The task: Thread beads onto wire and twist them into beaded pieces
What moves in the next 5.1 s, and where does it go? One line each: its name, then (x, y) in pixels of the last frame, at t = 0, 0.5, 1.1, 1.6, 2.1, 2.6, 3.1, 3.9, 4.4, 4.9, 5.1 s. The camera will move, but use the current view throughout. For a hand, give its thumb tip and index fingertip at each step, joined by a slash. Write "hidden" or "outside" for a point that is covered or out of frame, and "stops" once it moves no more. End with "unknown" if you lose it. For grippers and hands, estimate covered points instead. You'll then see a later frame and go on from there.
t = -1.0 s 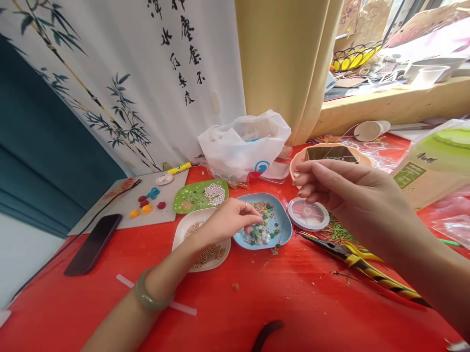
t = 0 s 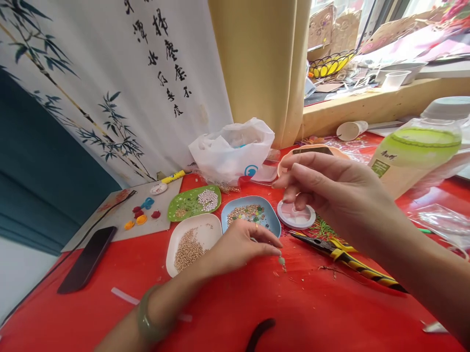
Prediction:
thin beaded wire strand: (282, 261) (274, 235) (276, 246) (280, 263) (291, 257) (294, 261) (300, 263) (296, 262) stops
left hand: (281, 250)/(283, 249) (267, 222)/(270, 227) (255, 222)/(256, 221) (251, 218)/(253, 216) (250, 215)/(251, 213) (249, 214)/(251, 212) (248, 213)/(249, 210) (247, 209)/(247, 208) (236, 206)/(240, 202) (241, 211)/(243, 207) (241, 210)/(243, 207)
right hand: (288, 166)/(280, 170) (267, 211)/(268, 227) (269, 238)/(270, 247) (272, 245)/(278, 256) (268, 234)/(269, 241) (261, 231)/(259, 233) (262, 232)/(258, 226) (266, 218)/(266, 224) (273, 211)/(272, 214) (268, 218)/(266, 221) (267, 214)/(266, 218)

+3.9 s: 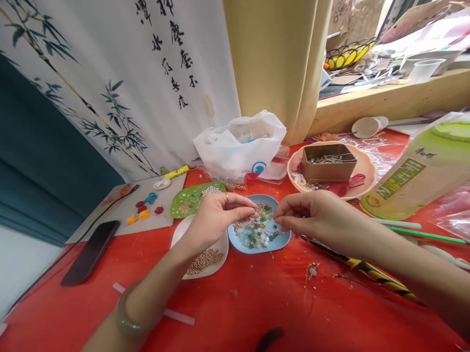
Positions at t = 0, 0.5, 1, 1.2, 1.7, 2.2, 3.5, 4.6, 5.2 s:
round green bead: hidden (244, 204) (247, 208) (248, 208) (251, 211) (253, 212) (253, 211) (256, 210) (257, 211)
left hand: (256, 210)/(256, 208) (243, 205)/(247, 201) (248, 211)/(250, 207) (249, 210)/(251, 207) (252, 213)/(252, 210) (253, 212)/(252, 211) (254, 211)/(253, 209) (252, 208)/(257, 205) (253, 209)/(259, 207)
right hand: (277, 221)/(277, 227) (284, 212)/(282, 216) (279, 220)/(276, 223) (277, 216)/(276, 220) (274, 211)/(270, 215) (278, 210)/(268, 213) (284, 222)/(284, 231) (273, 215)/(275, 225) (278, 220)/(279, 231)

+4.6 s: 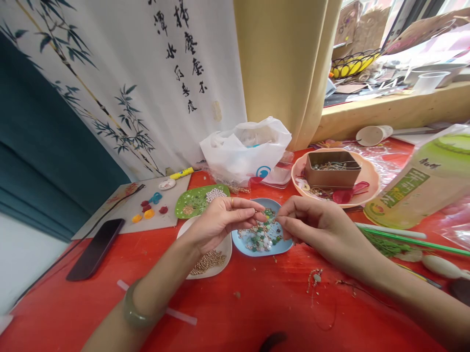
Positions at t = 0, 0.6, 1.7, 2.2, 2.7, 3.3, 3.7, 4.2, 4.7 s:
round green bead: (262, 213) (263, 214) (269, 214) (272, 217) (270, 222) (262, 231) (265, 225) (271, 222) (274, 223)
left hand: (258, 211)/(263, 209) (259, 213)/(265, 210) (258, 208)/(266, 208) (259, 209)/(266, 207) (259, 212)/(253, 217) (263, 210)/(260, 211) (258, 204)/(259, 201) (257, 206)/(259, 197) (261, 213)/(256, 208)
right hand: (279, 218)/(281, 228) (283, 223)/(284, 235) (273, 218)/(277, 229) (283, 220)/(285, 233) (284, 224)/(285, 237) (266, 226)/(270, 236) (267, 220)/(271, 230) (276, 221)/(278, 234) (282, 228)/(281, 239)

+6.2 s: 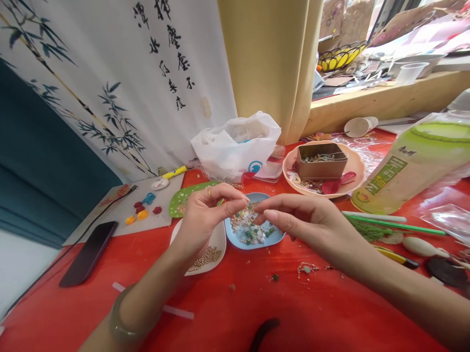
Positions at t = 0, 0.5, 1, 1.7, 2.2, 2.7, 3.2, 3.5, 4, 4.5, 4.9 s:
thin beaded wire strand: (305, 269) (311, 268) (312, 266) (301, 258) (299, 256) (303, 255) stops
round green bead: (275, 278) (287, 278) (299, 264) (295, 263) stops
left hand: (248, 202)/(244, 203) (253, 209)/(252, 211) (254, 208)/(250, 207) (250, 231)/(255, 234) (244, 224)/(258, 230) (248, 237)/(253, 242) (243, 238)/(248, 244) (244, 223)/(254, 226) (243, 222)/(253, 226) (255, 222)/(258, 221) (249, 223)/(256, 228)
right hand: (261, 214)/(252, 216) (277, 220)/(271, 232) (272, 208)/(262, 215) (274, 196)/(280, 204) (274, 198)/(279, 205) (274, 198)/(282, 207) stops

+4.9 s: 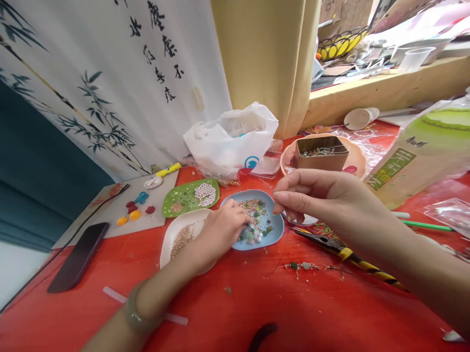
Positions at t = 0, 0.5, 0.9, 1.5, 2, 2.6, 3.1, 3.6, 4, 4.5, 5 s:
thin beaded wire strand: (305, 266) (305, 265) (301, 265) (304, 266) (309, 268) (304, 268) (304, 266) (301, 267) (304, 268) (309, 270) (314, 274)
left hand: (246, 222)/(253, 227) (241, 208)/(249, 210) (253, 211)/(257, 216) (246, 194)/(248, 190) (241, 207)/(241, 200) (238, 217)/(242, 214) (249, 199)/(254, 199) (260, 202)/(262, 203) (258, 205)/(260, 204) (254, 197)/(254, 196) (248, 202)/(245, 199)
right hand: (273, 195)/(281, 205) (274, 193)/(281, 204) (273, 190)/(279, 204) (275, 192)/(278, 202) (270, 196)/(267, 195) (268, 203)/(272, 212) (271, 197)/(276, 206) (271, 194)/(276, 202) (272, 198)/(278, 205) (270, 203)/(274, 208) (268, 212)/(272, 219)

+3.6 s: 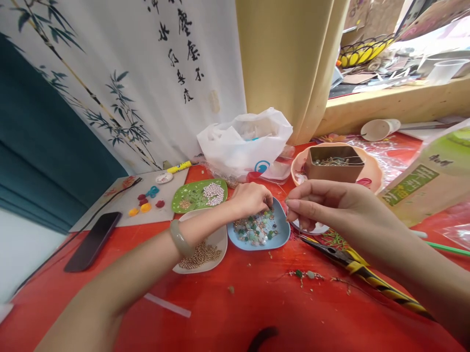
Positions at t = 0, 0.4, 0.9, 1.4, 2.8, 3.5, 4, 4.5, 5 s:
thin beaded wire strand: (310, 275) (313, 276) (318, 279) (323, 284) (314, 280) (313, 281) (316, 283) (326, 287) (333, 294)
round green bead: (299, 274) (299, 274) (299, 274) (299, 274) (302, 280) (301, 281) (303, 282) (304, 273) (309, 281)
round green bead: hidden hidden hidden (256, 206) (258, 215) (264, 220) (266, 227) (291, 271) (300, 290)
left hand: (269, 206)/(270, 208) (266, 209)/(268, 208) (264, 202)/(264, 200) (258, 206)/(256, 202) (259, 217)/(256, 209) (263, 223)/(260, 219) (261, 222)/(256, 223) (245, 209)/(242, 211) (268, 241)/(272, 241)
right hand: (284, 201)/(288, 209) (285, 205)/(290, 212) (282, 210)/(286, 215) (279, 218)/(282, 225) (281, 230)/(281, 240) (264, 228)/(269, 237) (264, 233)/(265, 232) (269, 222)/(266, 231) (270, 246)/(258, 238)

